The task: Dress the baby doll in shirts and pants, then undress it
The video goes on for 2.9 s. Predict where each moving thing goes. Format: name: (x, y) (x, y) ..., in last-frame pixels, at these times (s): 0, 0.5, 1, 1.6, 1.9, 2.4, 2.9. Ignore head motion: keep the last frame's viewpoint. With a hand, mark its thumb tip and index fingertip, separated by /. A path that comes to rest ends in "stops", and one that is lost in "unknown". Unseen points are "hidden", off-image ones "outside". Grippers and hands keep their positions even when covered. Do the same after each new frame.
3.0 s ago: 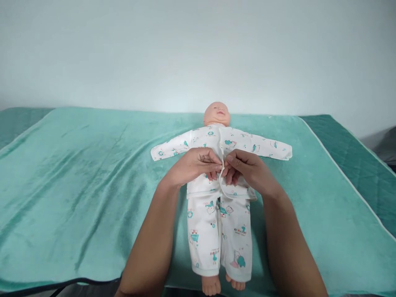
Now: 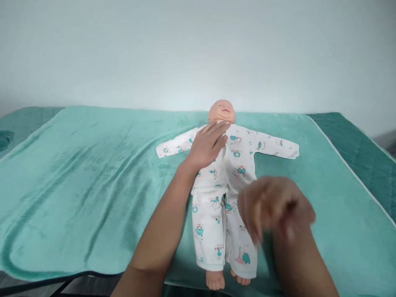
left hand: (226, 138)/(233, 125) (215, 138)/(218, 128) (176, 159)/(165, 146) (189, 229)/(190, 212) (203, 261)/(203, 254) (178, 240)/(180, 241) (164, 159)/(161, 145)
right hand: (295, 271)/(305, 278) (245, 142)/(242, 131) (276, 159)/(288, 148) (258, 268)/(263, 244) (259, 273)/(256, 265) (273, 288)/(263, 284) (263, 179)/(263, 171)

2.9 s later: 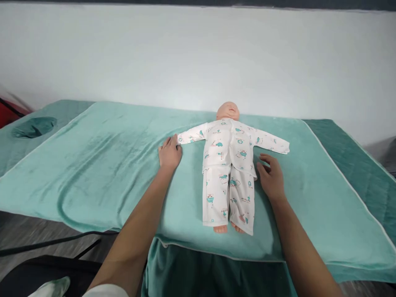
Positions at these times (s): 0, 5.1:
left hand: (178, 146)/(176, 135) (237, 164)/(236, 151)
right hand: (258, 164)/(259, 158) (315, 200)/(353, 137)

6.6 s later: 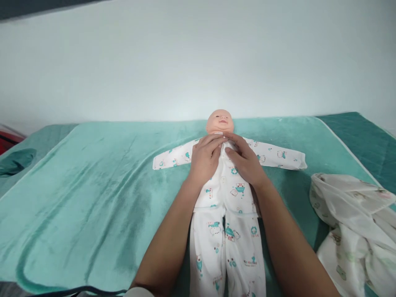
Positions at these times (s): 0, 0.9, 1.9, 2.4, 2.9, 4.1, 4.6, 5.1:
white printed baby shirt: (225, 172) (225, 171) (223, 175) (223, 175) (223, 175) (224, 174) (224, 174) (261, 170)
left hand: (219, 144)/(230, 141) (217, 147)/(225, 141) (221, 158)/(226, 158) (220, 160)/(224, 159) (221, 160)/(224, 156) (223, 177)/(226, 176) (224, 178)/(225, 180) (177, 148)/(172, 156)
right hand: (227, 150)/(225, 135) (232, 147)/(228, 138) (225, 159)/(228, 159) (225, 161)/(227, 158) (232, 158)/(235, 156) (229, 171)/(225, 169) (232, 171)/(228, 170) (294, 146)/(291, 142)

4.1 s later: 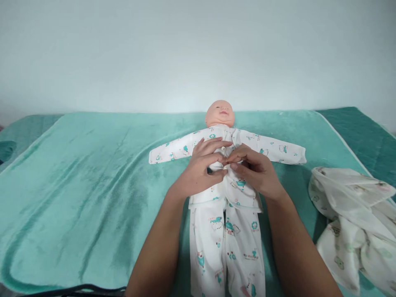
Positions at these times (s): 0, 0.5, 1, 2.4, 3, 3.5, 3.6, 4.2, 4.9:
baby doll: (224, 183) (224, 183) (224, 183) (224, 183) (224, 183) (224, 183) (224, 183) (223, 183) (234, 190)
white printed baby shirt: (225, 167) (225, 168) (264, 164) (258, 165) (263, 171) (264, 171) (264, 174) (264, 158) (197, 169)
left hand: (225, 171)/(227, 170) (226, 172)/(226, 174) (175, 141)/(170, 149) (196, 143)/(214, 135) (186, 152)/(199, 135) (185, 153)/(192, 138) (186, 153)/(192, 138) (184, 148)/(189, 136) (174, 147)/(177, 136)
right hand: (232, 165)/(228, 163) (234, 165)/(230, 163) (298, 139)/(295, 135) (239, 139)/(223, 128) (248, 147)/(238, 135) (256, 149)/(245, 133) (250, 147)/(241, 129) (189, 147)/(189, 143) (202, 145)/(202, 139)

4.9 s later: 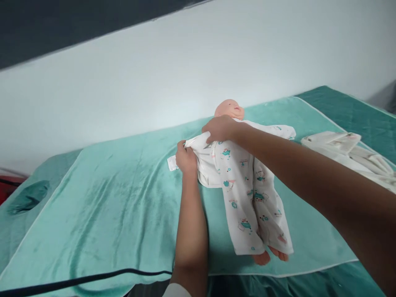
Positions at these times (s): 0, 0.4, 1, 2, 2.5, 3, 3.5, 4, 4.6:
baby doll: (244, 169) (254, 162) (242, 174) (241, 157) (240, 167) (238, 168) (232, 166) (236, 167) (235, 161)
white printed baby shirt: (209, 163) (213, 159) (210, 172) (264, 146) (266, 151) (267, 149) (260, 148) (261, 145) (261, 145)
white printed baby pants: (252, 194) (252, 194) (252, 194) (252, 194) (252, 194) (252, 194) (252, 194) (252, 194) (239, 189)
left hand: (186, 149)/(186, 140) (187, 151)/(185, 141) (206, 147)/(200, 138) (221, 142)/(226, 134) (251, 132)/(252, 133) (252, 136)/(251, 132) (234, 129)/(238, 120) (239, 127)/(242, 119) (208, 135)/(208, 134)
right hand: (209, 141)/(208, 137) (218, 130)/(217, 123) (206, 141)/(204, 138) (260, 129)/(252, 124) (259, 128)/(256, 128) (260, 127)/(258, 129) (272, 123)/(267, 125) (279, 127)/(282, 107) (242, 135)/(238, 128)

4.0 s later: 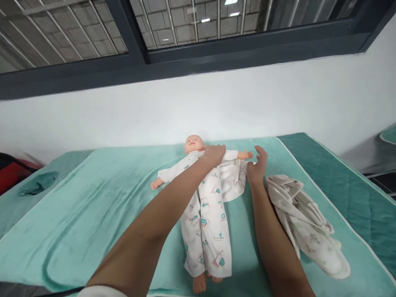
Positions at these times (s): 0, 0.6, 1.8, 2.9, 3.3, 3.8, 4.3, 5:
baby doll: (204, 192) (197, 187) stops
white printed baby pants: (206, 217) (203, 210) (202, 221) (205, 234) (204, 220) (205, 219) (204, 227) (205, 242)
left hand: (218, 158)/(222, 152) (188, 161)/(190, 160) (188, 173)/(188, 177) (183, 213)/(183, 219) (187, 196)/(186, 200) (192, 206)/(190, 213) (189, 214)/(190, 217) (202, 263)/(195, 243)
right hand: (249, 164)/(253, 149) (216, 166)/(215, 160) (216, 190)/(221, 188) (219, 203)/(226, 204) (219, 194)/(216, 190) (221, 193)/(220, 189) (213, 232)/(219, 223) (210, 260)/(218, 240)

